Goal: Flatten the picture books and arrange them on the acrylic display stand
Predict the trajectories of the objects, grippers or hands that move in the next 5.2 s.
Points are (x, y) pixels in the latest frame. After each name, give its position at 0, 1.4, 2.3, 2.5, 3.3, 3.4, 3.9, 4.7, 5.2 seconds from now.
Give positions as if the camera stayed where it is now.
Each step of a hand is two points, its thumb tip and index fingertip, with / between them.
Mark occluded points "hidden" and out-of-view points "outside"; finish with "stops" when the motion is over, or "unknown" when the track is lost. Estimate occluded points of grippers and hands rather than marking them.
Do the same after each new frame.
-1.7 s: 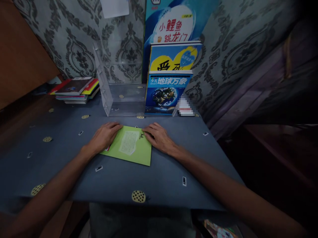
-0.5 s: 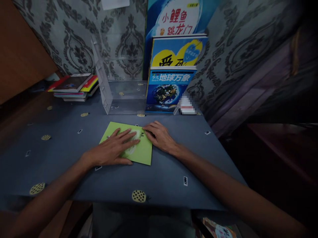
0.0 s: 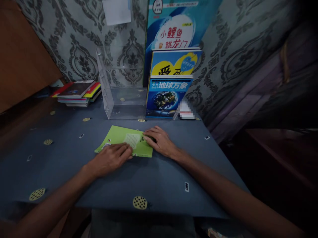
green picture book with a girl on the cover: (126, 141) (136, 140) (135, 148) stops
left hand: (131, 156)/(132, 152) (123, 128)/(121, 123) (122, 135)/(124, 133) stops
right hand: (144, 136)/(141, 137) (144, 137)/(144, 130) (127, 139)/(123, 129) (136, 136)/(133, 126) (146, 137)/(142, 128) (147, 137)/(142, 130) (149, 142)/(143, 139) (151, 137)/(145, 134) (151, 135)/(146, 134)

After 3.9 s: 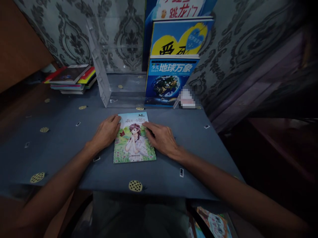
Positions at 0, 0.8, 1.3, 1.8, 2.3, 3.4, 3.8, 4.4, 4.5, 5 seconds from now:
left hand: (119, 123)/(122, 121) (119, 122)/(122, 122) (119, 121)/(122, 120) (118, 121)/(121, 119) (117, 121)/(121, 119) (116, 123)/(121, 118) (117, 123)/(121, 119) (113, 120)/(117, 112) (112, 120)/(117, 111) (115, 120)/(118, 113)
right hand: (147, 130)/(141, 127) (149, 126)/(143, 123) stops

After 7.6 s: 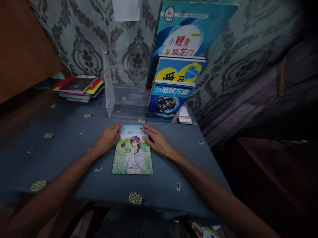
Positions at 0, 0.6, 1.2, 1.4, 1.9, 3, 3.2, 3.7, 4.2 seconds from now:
left hand: (120, 131)/(123, 128) (138, 135)/(141, 133) stops
right hand: (143, 138)/(140, 129) (145, 141)/(141, 133) (153, 173)/(148, 172) (152, 177)/(149, 174) (153, 174)/(146, 175) (141, 183)/(138, 184) (141, 183)/(138, 184) (143, 159)/(140, 160) (143, 134)/(139, 130)

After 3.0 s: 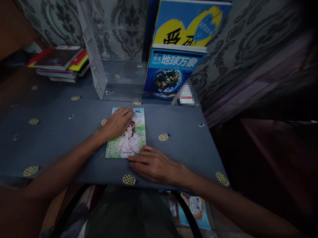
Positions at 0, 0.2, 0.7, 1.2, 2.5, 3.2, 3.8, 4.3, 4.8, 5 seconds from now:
green picture book with a girl on the cover: (127, 131) (127, 131) (127, 131) (127, 131) (127, 131) (119, 129) stops
left hand: (132, 118)/(136, 116) (132, 118)/(135, 115) (132, 118)/(136, 115) (130, 118)/(135, 114) (145, 163)/(153, 151) (132, 147)/(135, 146) (121, 121)/(123, 113) (114, 107)/(116, 104) (110, 104)/(114, 103) (111, 105)/(114, 104)
right hand: (134, 167)/(132, 167) (135, 167)/(132, 167) (136, 144)/(134, 145) (138, 117)/(134, 113) (141, 116)/(136, 112) (145, 113)/(138, 110) (132, 111)/(122, 107) (138, 120)/(131, 116) (97, 144)/(89, 142) (98, 149)/(90, 148)

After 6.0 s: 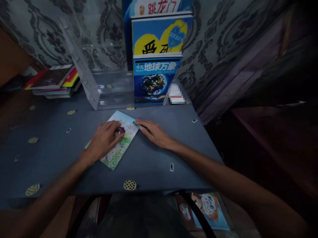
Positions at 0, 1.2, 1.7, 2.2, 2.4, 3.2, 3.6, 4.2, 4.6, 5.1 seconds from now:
green picture book with a girl on the cover: (114, 137) (121, 135) (116, 139) (114, 135) (112, 135) (112, 135) (112, 135) (112, 135) (112, 135) (110, 139)
left hand: (123, 133)/(123, 124) (137, 135)/(136, 132) (126, 135)/(127, 129) (114, 139)/(113, 130) (121, 161)/(124, 140) (122, 154)/(125, 148) (122, 156)/(124, 148) (105, 126)/(106, 120) (103, 125)/(106, 122) (95, 119)/(92, 114)
right hand: (140, 128)/(132, 124) (148, 118)/(140, 120) (142, 133)/(137, 132) (133, 122)/(127, 116) (130, 123)/(123, 117) (129, 135)/(120, 135) (127, 152)/(122, 150) (115, 135)/(117, 118) (119, 156)/(113, 126) (124, 162)/(115, 131)

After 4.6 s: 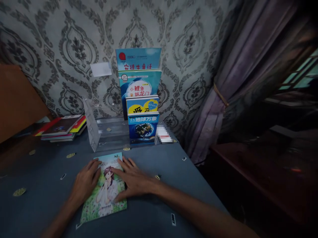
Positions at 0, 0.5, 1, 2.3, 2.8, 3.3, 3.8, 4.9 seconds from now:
green picture book with a girl on the cover: (106, 184) (105, 184) (105, 182) (119, 170) (124, 169) (125, 168) (137, 161) (135, 161)
left hand: (100, 167)/(103, 164) (94, 161)/(91, 156) (98, 166)/(97, 162) (115, 162)/(107, 165) (123, 177)/(122, 167) (124, 177)/(123, 166) (133, 169)/(133, 160) (133, 168)/(129, 163)
right hand: (113, 206)/(110, 168) (119, 214)/(111, 173) (116, 203)/(113, 165) (133, 169)/(133, 163) (136, 169)/(136, 164) (135, 170)/(136, 166) (144, 165)/(145, 161) (148, 165)/(147, 162)

